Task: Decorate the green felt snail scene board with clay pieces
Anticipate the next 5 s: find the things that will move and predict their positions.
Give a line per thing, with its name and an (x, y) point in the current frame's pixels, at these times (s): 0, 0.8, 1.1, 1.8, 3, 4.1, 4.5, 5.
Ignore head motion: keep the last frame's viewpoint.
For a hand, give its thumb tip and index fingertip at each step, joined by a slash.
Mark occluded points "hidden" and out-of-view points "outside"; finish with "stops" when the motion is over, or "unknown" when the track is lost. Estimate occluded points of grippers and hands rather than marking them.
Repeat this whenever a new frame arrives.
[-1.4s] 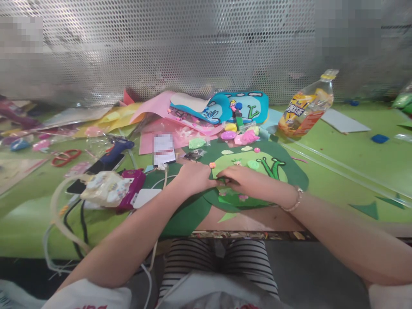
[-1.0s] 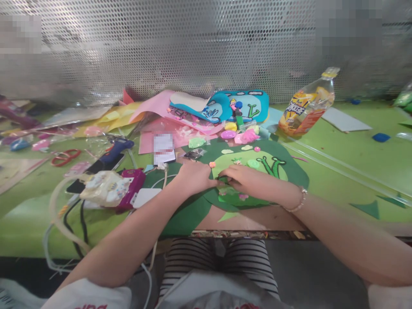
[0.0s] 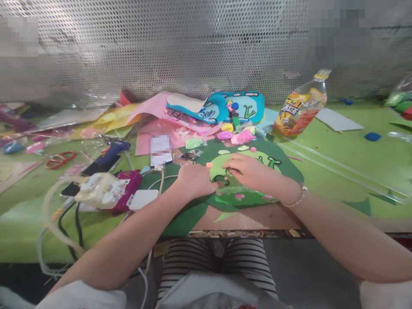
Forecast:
thin black clay strip: (226, 175) (226, 174) (226, 174) (226, 170) (226, 168) (226, 169) (227, 169) (225, 166)
left hand: (227, 181)/(203, 181) (228, 179)/(204, 181) (229, 180)/(204, 182) (223, 173)/(202, 181) (218, 179)/(204, 179) (218, 180)/(205, 180) (221, 179)/(205, 179) (230, 174)/(225, 168)
right hand: (231, 170)/(222, 173) (231, 167)/(221, 171) (231, 168)/(221, 171) (231, 166)/(221, 166) (230, 166)/(220, 157) (230, 167)/(218, 156) (230, 168)/(219, 157) (228, 168)/(219, 160)

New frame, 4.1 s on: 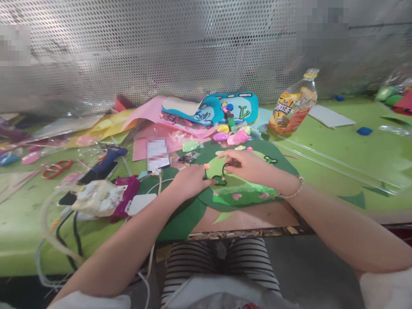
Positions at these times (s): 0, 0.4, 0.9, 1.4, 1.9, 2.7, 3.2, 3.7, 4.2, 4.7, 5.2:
thin black clay strip: (223, 170) (223, 170) (221, 167) (222, 162) (220, 158) (220, 157) (221, 169) (221, 176) (220, 180) stops
left hand: (216, 181)/(203, 181) (219, 181)/(203, 181) (226, 175)/(222, 169) (223, 168)/(219, 167) (219, 164)/(216, 163) (217, 160)/(211, 158) (219, 171)/(213, 166) (215, 183)/(219, 178) (216, 187)/(219, 181) stops
right hand: (226, 168)/(215, 158) (226, 168)/(215, 158) (225, 169)/(216, 162) (225, 167)/(221, 159) (227, 162)/(227, 160) (227, 159)/(228, 157) (227, 164)/(227, 164) (232, 174)/(225, 177) (228, 175)/(223, 178) (227, 179)/(223, 181) (228, 179)/(222, 181)

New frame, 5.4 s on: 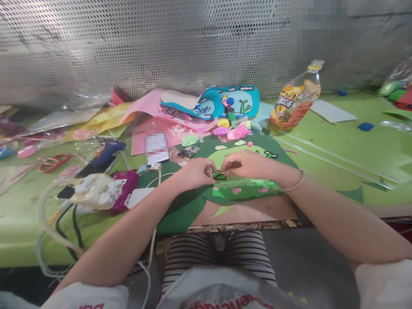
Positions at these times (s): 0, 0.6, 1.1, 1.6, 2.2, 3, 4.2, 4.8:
left hand: (215, 183)/(217, 177) (213, 183)/(216, 177) (211, 183)/(215, 178) (209, 182)/(215, 178) (209, 183)/(218, 180) (211, 181)/(219, 182) (210, 182)/(222, 188) (210, 181)/(223, 185)
right hand: (227, 174)/(222, 176) (229, 174)/(222, 178) (235, 177)/(222, 182) (232, 175)/(223, 182) (229, 176)/(223, 180) (230, 174)/(224, 179) (232, 175)/(228, 180) (234, 179)/(230, 185)

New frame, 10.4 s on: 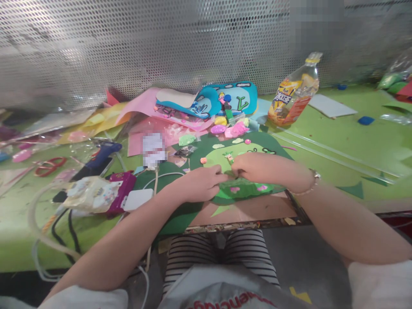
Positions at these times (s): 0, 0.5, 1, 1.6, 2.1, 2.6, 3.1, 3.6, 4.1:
left hand: (217, 185)/(225, 185) (219, 185)/(230, 181) (220, 186)/(229, 182) (218, 182)/(232, 179) (215, 183)/(223, 183) (214, 183)/(222, 184) (212, 183)/(217, 186) (208, 166)/(218, 157) (201, 158)/(209, 151)

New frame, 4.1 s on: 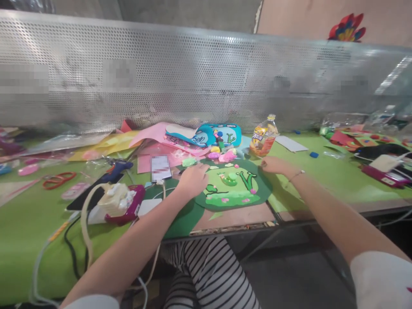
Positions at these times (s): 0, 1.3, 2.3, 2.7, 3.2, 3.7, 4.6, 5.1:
pink clay sculpting tool: hidden (262, 162) (243, 165) (221, 166) (219, 177) (218, 178) stops
left hand: (204, 174)/(209, 170) (207, 173)/(212, 171) (252, 240)/(252, 212) (246, 232)/(251, 214) stops
right hand: (262, 167)/(265, 169) (264, 165)/(263, 167) (240, 161)/(237, 160) (214, 175)/(213, 179) (216, 183)/(216, 186) stops

